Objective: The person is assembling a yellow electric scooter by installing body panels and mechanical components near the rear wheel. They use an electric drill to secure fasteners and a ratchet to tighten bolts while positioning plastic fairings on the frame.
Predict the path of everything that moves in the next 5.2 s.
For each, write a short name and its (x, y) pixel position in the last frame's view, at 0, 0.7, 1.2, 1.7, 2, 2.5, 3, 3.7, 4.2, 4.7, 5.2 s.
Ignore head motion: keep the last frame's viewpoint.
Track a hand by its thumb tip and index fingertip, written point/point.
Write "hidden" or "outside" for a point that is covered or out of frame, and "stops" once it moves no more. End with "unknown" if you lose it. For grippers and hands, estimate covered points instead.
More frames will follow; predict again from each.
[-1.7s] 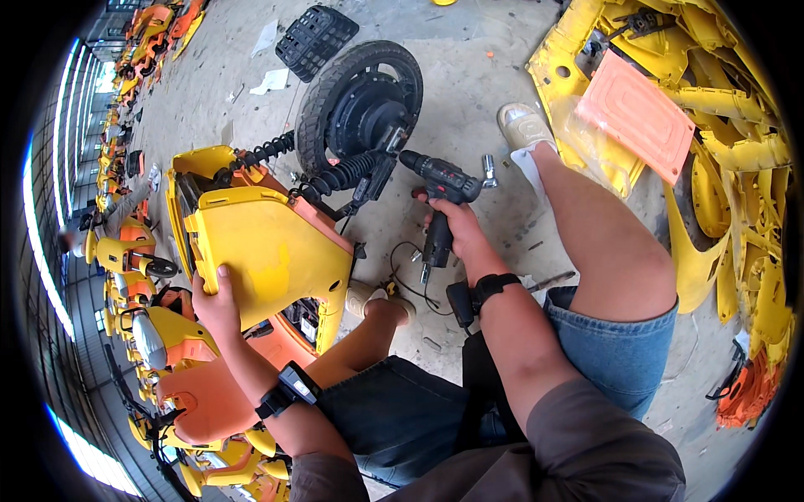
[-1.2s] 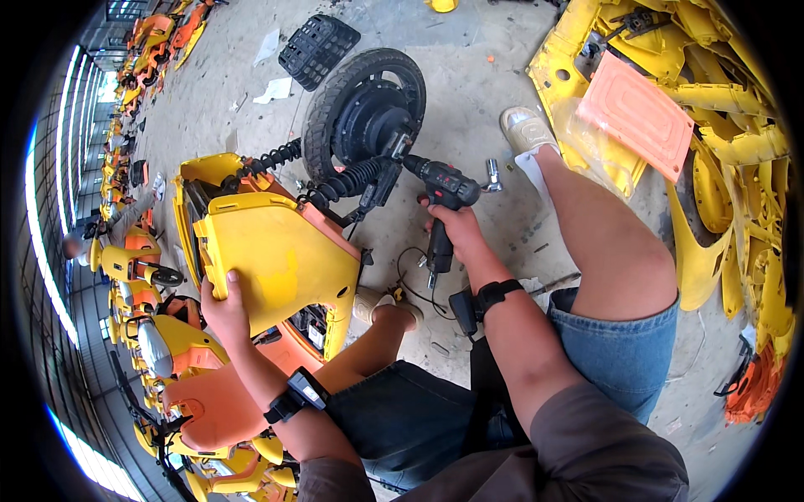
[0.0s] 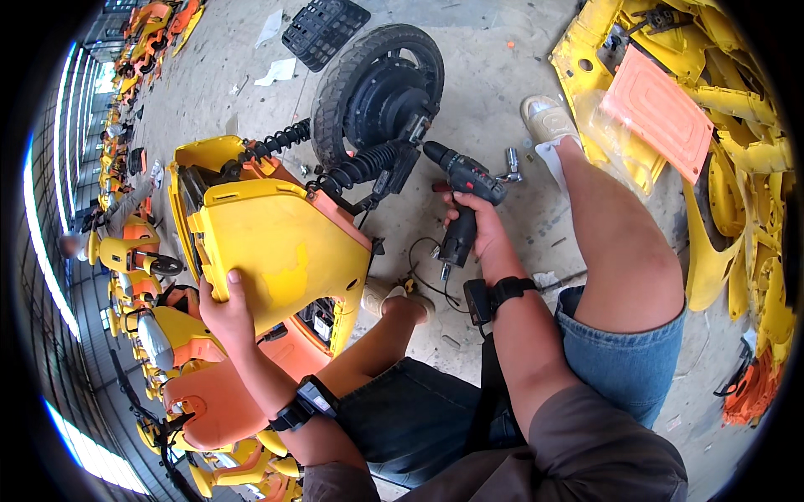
black cordless drill: (465, 187) (466, 186) (466, 185) (463, 184) (465, 185) (466, 187) (472, 185) (488, 181) (510, 92) (440, 147) (453, 118)
yellow and orange electric scooter: (283, 248) (283, 248) (282, 248) (280, 249) (282, 247) (280, 249) (281, 249) (252, 287) (258, 308) (262, 307) (264, 294)
left hand: (231, 270)/(221, 268) (229, 270)/(217, 265) (229, 270)/(216, 267) (226, 268)/(216, 270) (226, 268)/(217, 270) (225, 269)/(215, 272) (224, 268)/(217, 270) (256, 258)/(240, 259) (276, 269)/(261, 266) (271, 270)/(256, 264) (255, 260)/(247, 258)
right hand: (458, 193)/(451, 195) (452, 202)/(448, 194) (456, 211)/(450, 192) (454, 207)/(449, 187) (452, 204)/(449, 191) (459, 190)/(451, 183) (466, 194)/(455, 183) (484, 191)/(475, 170) (475, 94)/(467, 88) (408, 145)/(399, 146) (419, 115)/(411, 116)

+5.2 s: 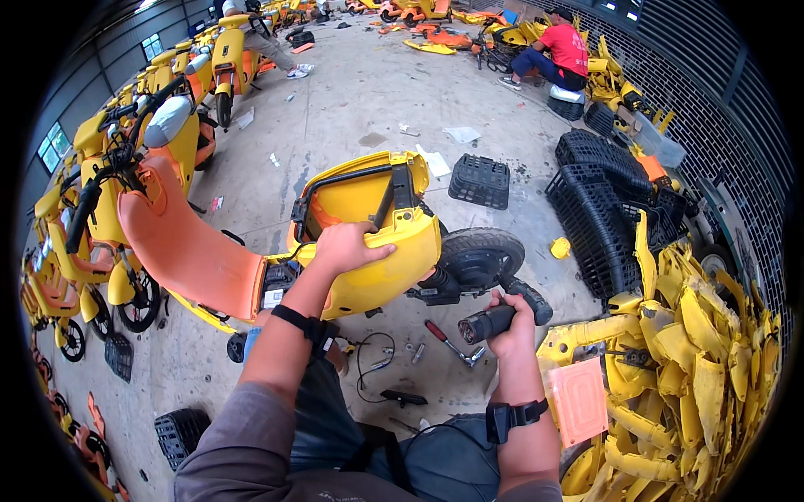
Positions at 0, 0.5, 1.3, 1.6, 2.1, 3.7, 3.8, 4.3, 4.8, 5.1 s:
black cordless drill: (513, 309) (524, 308) (527, 303) (549, 306) (557, 305) (440, 389) (445, 389) (439, 386) (447, 390) (447, 390)
yellow and orange electric scooter: (358, 260) (362, 262) (367, 265) (372, 265) (375, 260) (373, 256) (378, 256) (381, 255) (391, 246) (399, 245)
right hand: (507, 296)/(501, 292) (519, 296)/(513, 293) (526, 292)/(528, 292) (550, 293)/(549, 292) (562, 290)/(555, 289) (428, 395)/(453, 389) (429, 393)/(455, 388) (420, 390)/(434, 386) (405, 356)/(412, 349) (414, 350)/(422, 346)

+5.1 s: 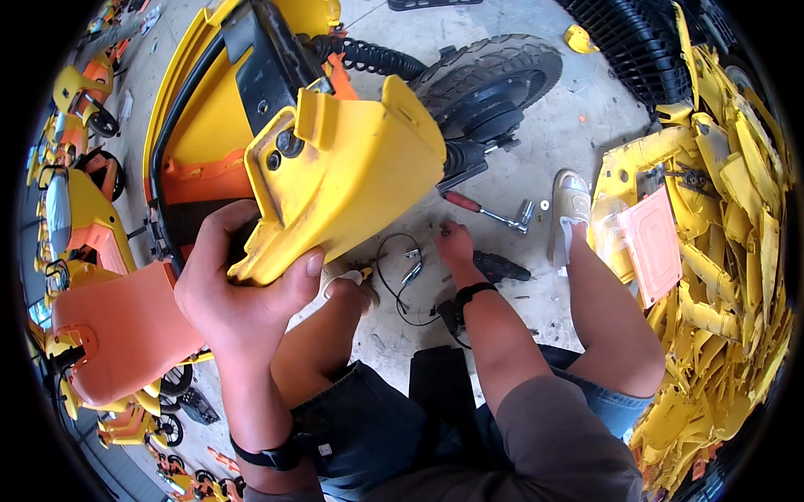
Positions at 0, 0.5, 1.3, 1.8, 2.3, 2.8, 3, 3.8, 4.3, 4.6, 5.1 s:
yellow and orange electric scooter: (320, 186) (319, 206) (302, 189) (291, 189) (290, 190) (288, 190) (284, 192) (282, 189) (282, 192) (304, 198) (261, 228)
small metal axle nut: (445, 231) (489, 175) (492, 146) (491, 146) (487, 143) (485, 171) (486, 166) (473, 168) (474, 168) (495, 157) (483, 156)
left hand: (319, 249)/(250, 212) (286, 230)/(233, 206) (246, 241)/(205, 226) (228, 239)/(188, 220) (231, 244)/(189, 218) (225, 243)/(186, 223) (226, 250)/(189, 229) (224, 248)/(177, 221) (228, 250)/(179, 228) (277, 245)/(221, 225) (301, 248)/(246, 226)
right hand: (439, 234)/(446, 224) (490, 174)/(491, 169) (480, 147)/(488, 144) (480, 148)/(487, 146) (483, 144)/(474, 152) (475, 177)/(478, 160) (473, 176)/(472, 155) (470, 181)/(469, 157) (472, 178)/(467, 170) (485, 158)/(490, 152) (495, 147)/(483, 153)

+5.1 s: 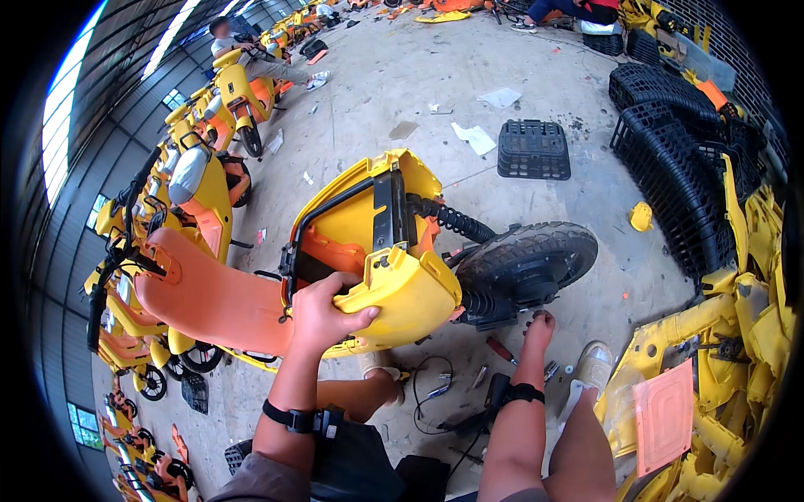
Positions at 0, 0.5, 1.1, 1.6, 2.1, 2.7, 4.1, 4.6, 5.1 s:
yellow and orange electric scooter: (362, 289) (359, 289) (368, 308) (354, 305) (373, 298) (393, 293) (399, 301) stops
red-handled ratchet wrench: (514, 360) (514, 360) (514, 360) (514, 360) (514, 360) (524, 356) (503, 349) (525, 345) (525, 345)
left hand: (377, 310)/(354, 284) (391, 303)/(368, 279) (395, 304)/(374, 277) (391, 316)/(368, 287) (392, 336)/(366, 300) (390, 334)/(360, 295) (371, 306)/(348, 286) stops
right hand: (546, 311)/(536, 313) (592, 315)/(577, 318) (522, 398)/(517, 402) (480, 394)/(482, 392) (510, 373)/(505, 380) (550, 360)/(554, 361) (540, 320)/(553, 325) (535, 336)/(539, 336) (536, 336)/(538, 346)

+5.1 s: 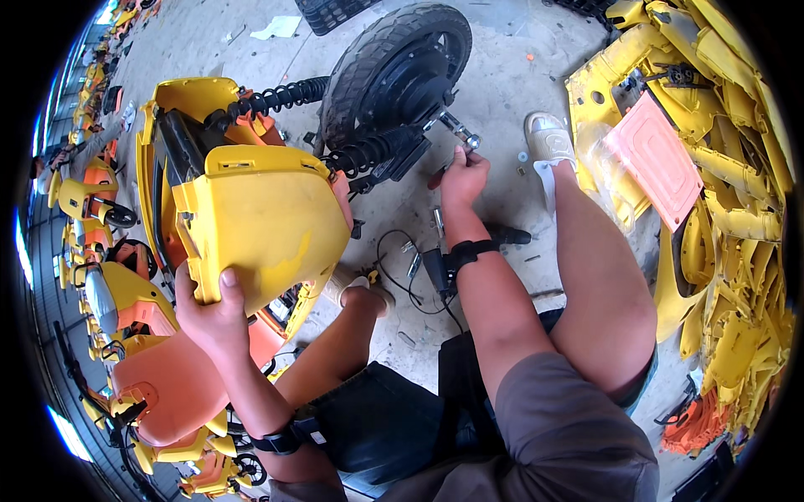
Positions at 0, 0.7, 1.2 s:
left hand: (228, 262)/(204, 260) (216, 262)/(188, 253) (205, 271)/(178, 263)

